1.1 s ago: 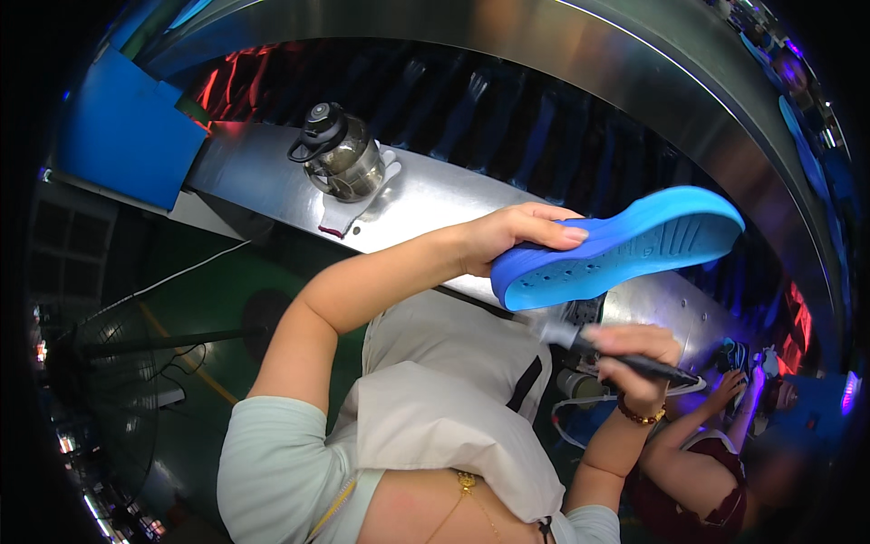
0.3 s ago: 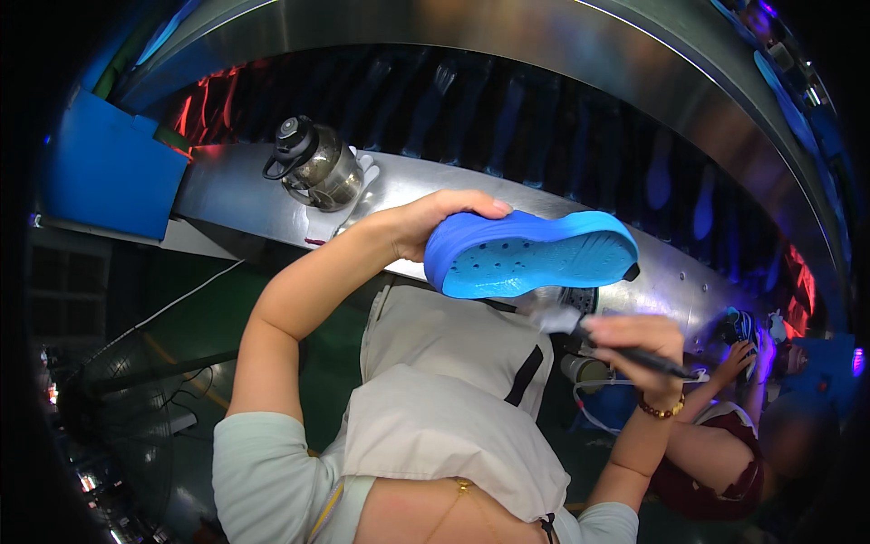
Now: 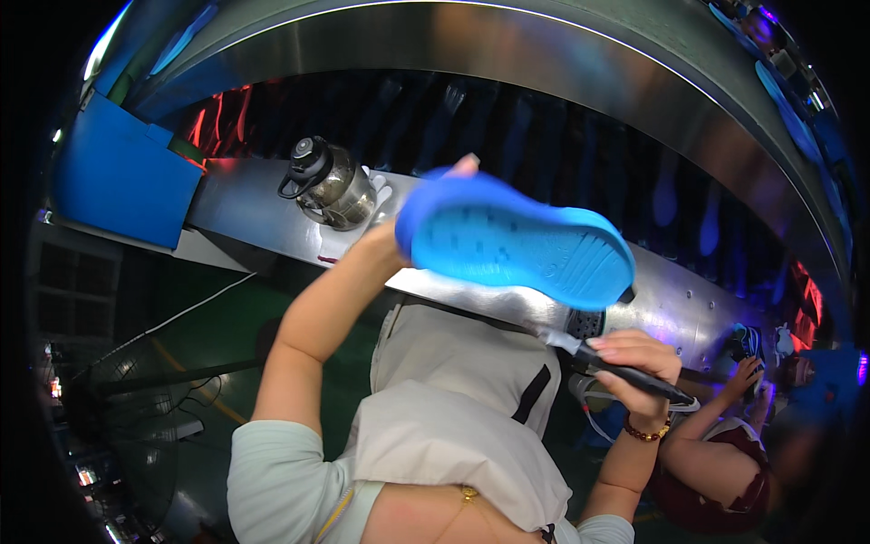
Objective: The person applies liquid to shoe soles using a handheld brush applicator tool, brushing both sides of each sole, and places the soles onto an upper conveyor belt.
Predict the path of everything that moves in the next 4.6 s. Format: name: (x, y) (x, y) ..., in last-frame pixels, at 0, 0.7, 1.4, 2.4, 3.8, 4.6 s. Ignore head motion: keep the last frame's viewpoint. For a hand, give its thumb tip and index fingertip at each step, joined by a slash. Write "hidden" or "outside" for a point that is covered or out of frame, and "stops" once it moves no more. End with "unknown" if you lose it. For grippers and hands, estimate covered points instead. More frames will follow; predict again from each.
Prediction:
blue shoe sole: (517, 245) (520, 242) (494, 196) (552, 153) (546, 254) (700, 108)
black brush applicator: (612, 364) (602, 287) (568, 344) (570, 353) (603, 307) (623, 344)
left hand: (465, 176)/(513, 209) (469, 184)/(553, 199) (427, 150)/(524, 153) (492, 164)/(547, 156) (520, 217)/(544, 238) (668, 38)/(719, 82)
right hand: (595, 366)/(599, 344) (565, 300)/(567, 285) (553, 340)/(553, 320) (570, 346)/(573, 324) (596, 311)/(590, 290) (629, 348)/(629, 337)

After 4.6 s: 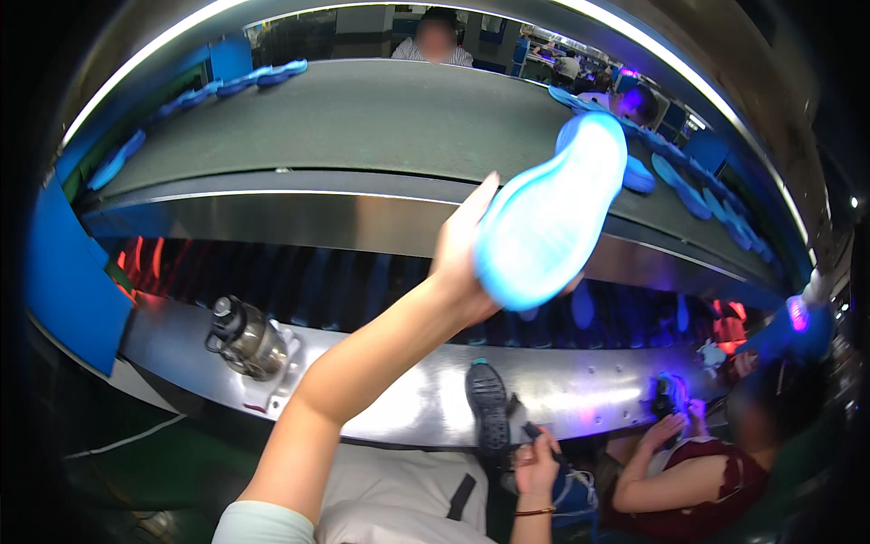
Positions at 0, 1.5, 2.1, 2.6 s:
blue shoe sole: (555, 211) (573, 145) stops
black brush applicator: (536, 435) (488, 410) (494, 422) (494, 422)
left hand: (493, 180)/(549, 195) (353, 421)/(354, 399) (356, 425)/(357, 402) (394, 415)/(398, 405)
right hand: (542, 436)/(540, 428) (499, 421)/(483, 412) (433, 421)/(427, 413) (416, 431)/(419, 408)

